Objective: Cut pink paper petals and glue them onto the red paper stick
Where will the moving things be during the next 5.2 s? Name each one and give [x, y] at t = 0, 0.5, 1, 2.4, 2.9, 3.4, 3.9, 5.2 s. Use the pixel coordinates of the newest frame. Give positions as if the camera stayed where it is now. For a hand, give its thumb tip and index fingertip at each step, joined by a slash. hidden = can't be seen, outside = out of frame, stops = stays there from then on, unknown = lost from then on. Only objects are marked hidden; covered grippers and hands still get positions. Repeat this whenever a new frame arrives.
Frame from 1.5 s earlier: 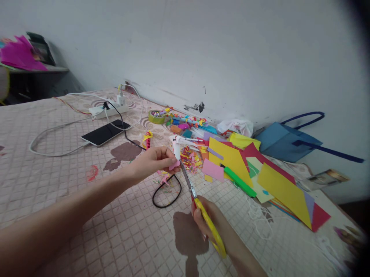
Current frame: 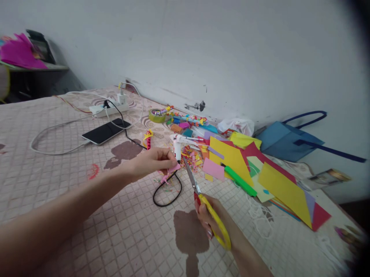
scissors with yellow and red handles: [200, 198] [202, 196] [206, 193] [199, 198] [199, 198] [199, 198] hidden [199, 201]
pink paper petal cutout: [175, 167] [179, 172] [185, 178] [183, 164] [183, 164] [183, 164] [183, 164] [179, 166]
left hand: [179, 165]/[175, 168] [185, 170]/[179, 171] [189, 176]/[182, 178] [186, 165]/[180, 169] [185, 165]/[179, 168] [186, 164]/[179, 169] [186, 165]/[180, 169] [180, 168]/[176, 170]
right hand: [199, 205]/[199, 214] [201, 201]/[197, 208] [201, 195]/[200, 207] [190, 203]/[196, 211] stops

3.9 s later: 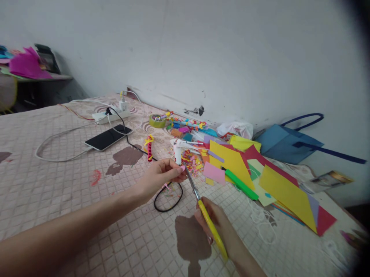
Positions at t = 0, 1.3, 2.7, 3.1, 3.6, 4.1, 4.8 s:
pink paper petal cutout: [183, 168] [179, 171] [178, 172] [179, 172] [178, 175] [176, 177] [181, 171]
left hand: [185, 169]/[180, 173] [180, 173]/[177, 175] [180, 174]/[176, 175] [180, 174]/[175, 175] [179, 177]/[175, 177] [176, 179]/[171, 179] [182, 172]/[177, 174]

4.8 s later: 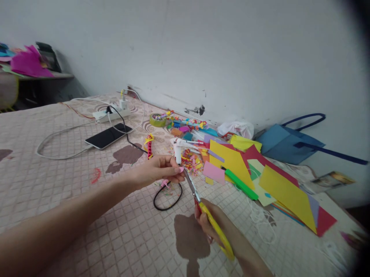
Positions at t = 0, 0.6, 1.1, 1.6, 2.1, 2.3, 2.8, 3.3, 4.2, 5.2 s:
scissors with yellow and red handles: [201, 204] [218, 185] [223, 186] stops
pink paper petal cutout: [181, 169] [181, 176] [189, 197] [189, 195] [189, 197] [190, 196] [190, 197] [189, 203] [190, 206] [190, 206]
left hand: [182, 171]/[177, 173] [184, 178]/[183, 177] [190, 199]/[191, 188] [193, 198]/[188, 194] [191, 199]/[189, 196] [192, 196]/[190, 194] [192, 199]/[190, 193] [193, 199]/[191, 194] [156, 173]/[163, 173] [181, 184]/[180, 181]
right hand: [193, 213]/[199, 221] [221, 189]/[225, 185] [194, 199]/[189, 201] [192, 200]/[191, 206] [189, 202]/[191, 208] [192, 198]/[191, 206] [195, 197]/[193, 204] [193, 198]/[194, 197] [194, 202]/[192, 195] [196, 195]/[195, 201]

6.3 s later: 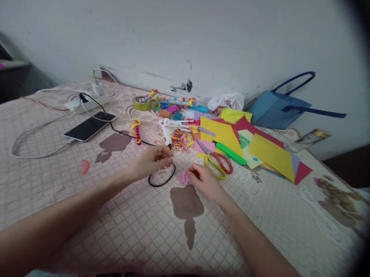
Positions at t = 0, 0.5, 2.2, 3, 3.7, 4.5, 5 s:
pink paper petal cutout: [184, 178] [183, 178] [183, 179] [182, 180] [182, 179] [182, 174] [154, 168]
red paper stick with yellow trim: [137, 132] [137, 132] hidden [125, 168] stops
left hand: [174, 162]/[173, 159] [157, 143]/[154, 145] unknown
right hand: [187, 173]/[187, 179] [189, 171]/[188, 170] [186, 173]/[186, 175] [186, 173]/[186, 175] [186, 173]/[186, 174] [181, 173]/[184, 175] [154, 166]/[158, 171]

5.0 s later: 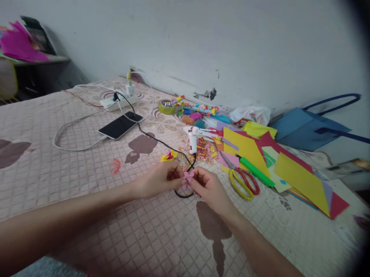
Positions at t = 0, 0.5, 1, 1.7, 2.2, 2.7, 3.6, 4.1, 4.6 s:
pink paper petal cutout: [188, 179] [181, 170] [173, 156] [168, 150] [168, 151] [168, 147] stops
white hot glue gun: [194, 133] [194, 133] [194, 133] [209, 127] [211, 140] [207, 148] [209, 154] stops
left hand: [188, 182]/[184, 183] [181, 169]/[176, 170] [174, 156]/[170, 156] [169, 148]/[167, 150] [168, 149]/[164, 150] [168, 149]/[165, 148] [161, 147]/[167, 148] stops
right hand: [188, 177]/[189, 182] [200, 183]/[200, 187] [197, 149]/[199, 149] [203, 136]/[204, 141] [205, 151]/[207, 159] [201, 158]/[205, 169] [201, 163]/[205, 180] stops

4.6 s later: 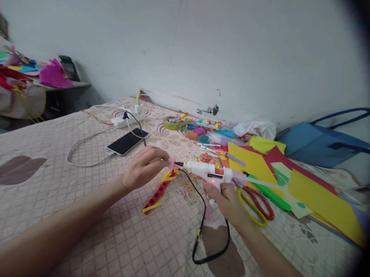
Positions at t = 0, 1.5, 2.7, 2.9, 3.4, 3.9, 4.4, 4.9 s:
pink paper petal cutout: [172, 163] [173, 173] [179, 174] [178, 174] [176, 176] [174, 177] stops
white hot glue gun: [212, 172] [207, 160] stops
left hand: [165, 164]/[170, 167] [171, 167]/[175, 158] [172, 176]/[169, 180] [173, 176]/[169, 181] [173, 171]/[166, 181] [175, 175]/[167, 182] [174, 177]/[168, 182] [174, 180]/[168, 181]
right hand: [204, 185]/[211, 200] [180, 170]/[179, 172] [183, 177]/[190, 183] [182, 178]/[189, 183] [181, 179]/[185, 183] [179, 180]/[182, 182] [178, 181]/[181, 183] [187, 171]/[190, 176]

